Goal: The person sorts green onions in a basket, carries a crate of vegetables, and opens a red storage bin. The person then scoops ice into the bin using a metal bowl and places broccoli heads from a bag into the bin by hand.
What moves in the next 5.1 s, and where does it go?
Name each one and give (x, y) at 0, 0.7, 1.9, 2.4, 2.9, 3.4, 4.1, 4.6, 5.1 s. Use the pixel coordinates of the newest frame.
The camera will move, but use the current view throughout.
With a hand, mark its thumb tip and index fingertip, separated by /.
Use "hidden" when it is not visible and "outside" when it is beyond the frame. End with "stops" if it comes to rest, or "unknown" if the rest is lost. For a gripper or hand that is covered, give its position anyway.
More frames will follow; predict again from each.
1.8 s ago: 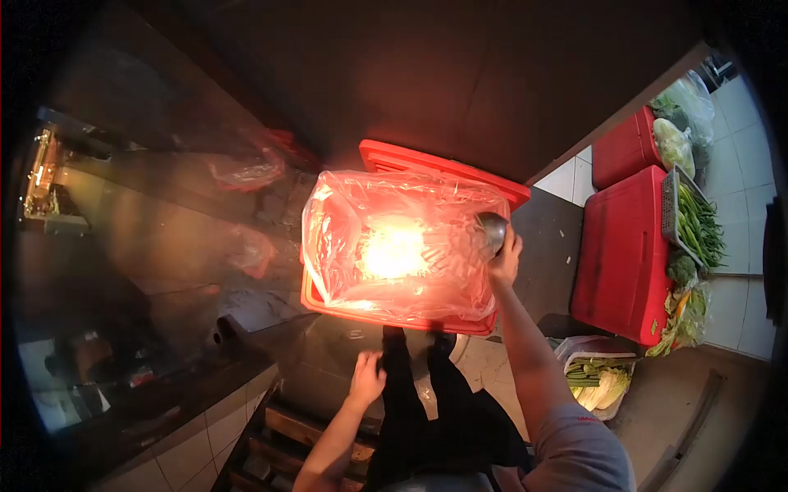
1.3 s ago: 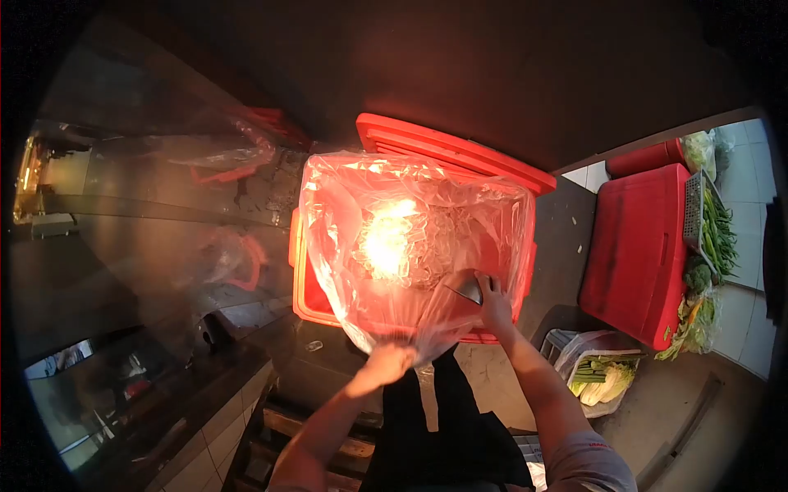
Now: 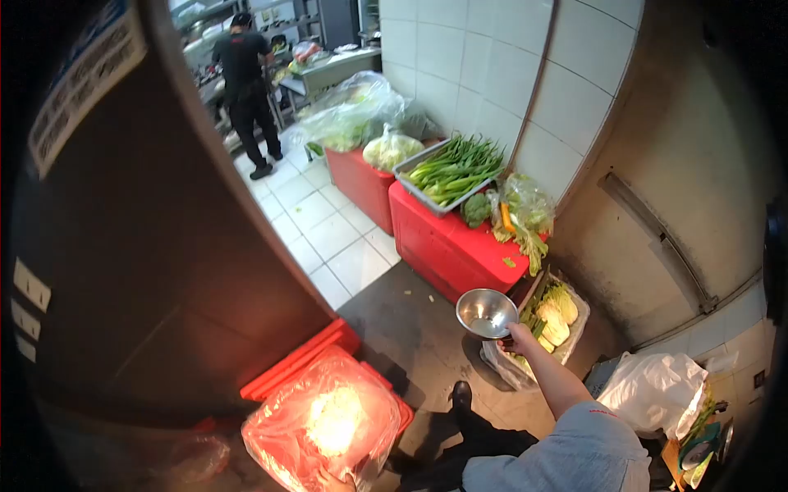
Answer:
small metal bowl: (486, 312) (507, 192) (511, 196) (511, 196) (511, 196) (511, 196) (511, 196) (511, 196) hidden
large clear plastic bin liner: (323, 424) (330, 419) hidden hidden hidden hidden (323, 442) stops
clear plastic broccoli bag: (416, 123) (416, 123) (416, 123) (416, 123) (416, 123) (402, 122) (417, 79) (491, 176) (488, 311)
left hand: (347, 473)/(321, 467) (409, 447)/(388, 442) (387, 163)/(385, 161) (382, 117)/(382, 111) (390, 103)/(382, 108) (390, 94)/(387, 97) (423, 39)/(414, 44) (519, 122)/(503, 113) (551, 303)/(546, 283)
right hand: (504, 325)/(500, 328) (517, 206)/(523, 210) (474, 144)/(474, 147) (427, 106)/(424, 108) (401, 103)/(406, 99) (414, 99)/(411, 102) (440, 46)/(438, 54) (518, 135)/(506, 144) (513, 306)/(500, 299)

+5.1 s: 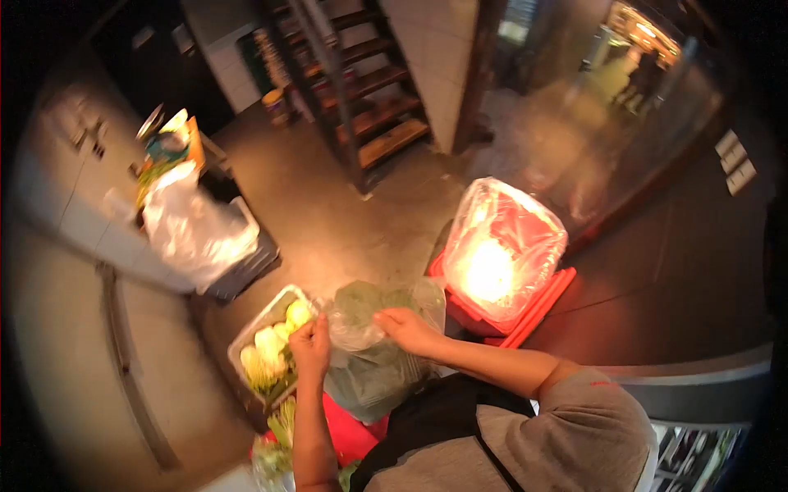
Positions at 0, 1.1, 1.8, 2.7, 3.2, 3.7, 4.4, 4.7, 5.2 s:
clear plastic broccoli bag: (376, 344) (475, 295) (481, 291) (466, 305) (463, 302) (468, 299) (476, 289) stops
left hand: (322, 316)/(320, 344) (481, 305)/(489, 291) (477, 263)/(481, 261) (481, 174)/(481, 175) (430, 290)/(435, 274) (447, 282)/(444, 266) (462, 260)/(447, 256) (461, 272)/(448, 261) (464, 269)/(463, 260)
right hand: (373, 318)/(382, 334) (495, 297)/(486, 303) (485, 296)/(495, 296) (462, 365)/(461, 369) (488, 323)/(489, 326) (518, 319)/(524, 321) (517, 310)/(528, 315) (498, 311)/(506, 304) (492, 298)/(492, 295)

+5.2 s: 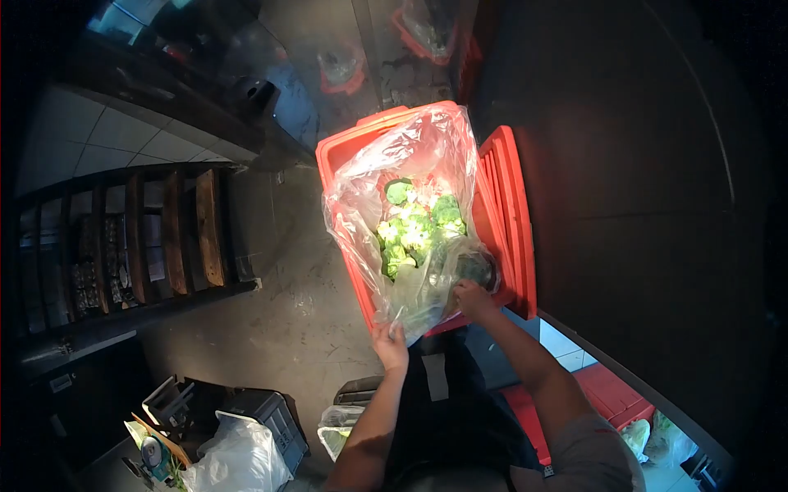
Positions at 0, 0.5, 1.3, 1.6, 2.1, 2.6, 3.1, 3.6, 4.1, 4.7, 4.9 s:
clear plastic broccoli bag: (437, 285) (409, 258) (376, 306) (386, 328) (500, 346) (586, 452) outside hidden hidden hidden hidden
left hand: (401, 326)/(388, 317) (363, 246)/(364, 241) (361, 314)/(364, 304) (379, 337)/(378, 331) (521, 392)/(526, 367) outside (367, 429)/(362, 412) (358, 385)/(365, 372) (398, 216)/(410, 194) (348, 158)/(351, 134) (349, 157)/(352, 132)
right hand: (460, 297)/(457, 291) (453, 259)/(456, 260) (412, 305)/(420, 269) (401, 330)/(391, 321) (516, 429)/(565, 400) (595, 491)/(608, 486) outside (519, 396)/(526, 384) (424, 285)/(445, 262) (460, 295)/(481, 283) (462, 296)/(481, 283)

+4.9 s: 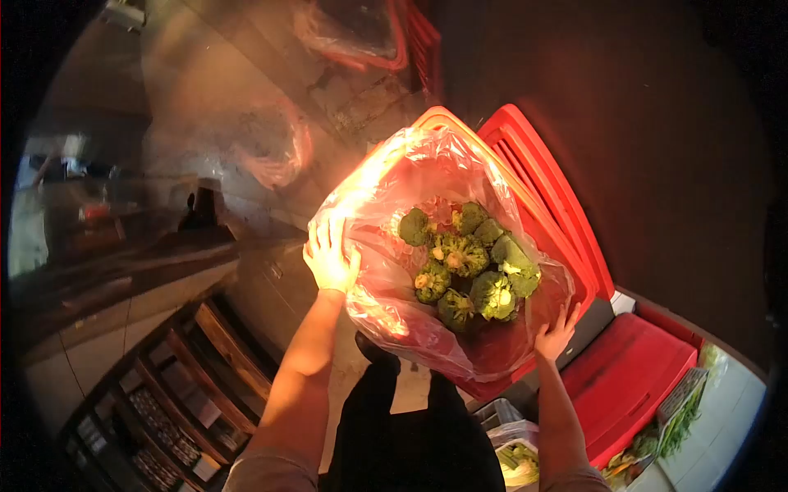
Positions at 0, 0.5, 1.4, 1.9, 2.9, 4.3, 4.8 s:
large clear plastic bin liner: (446, 252) (429, 249) stops
small broccoli head: (414, 226) (414, 226) (410, 236) (424, 194) (419, 219) stops
round broccoli head: (463, 255) (463, 255) hidden hidden (385, 282) (364, 320) (364, 320)
broccoli head: hidden hidden hidden hidden hidden (440, 265) (401, 258)
left hand: (354, 249)/(339, 218) (350, 253)/(338, 221) (349, 261)/(335, 230) (345, 259)/(336, 227) (346, 259)/(338, 230) stops
right hand: (550, 325)/(564, 305) (548, 327)/(560, 308) (419, 271)/(414, 258) (415, 210)/(411, 183) (416, 251)/(411, 235) (452, 288)/(448, 255) (395, 257)/(402, 236)

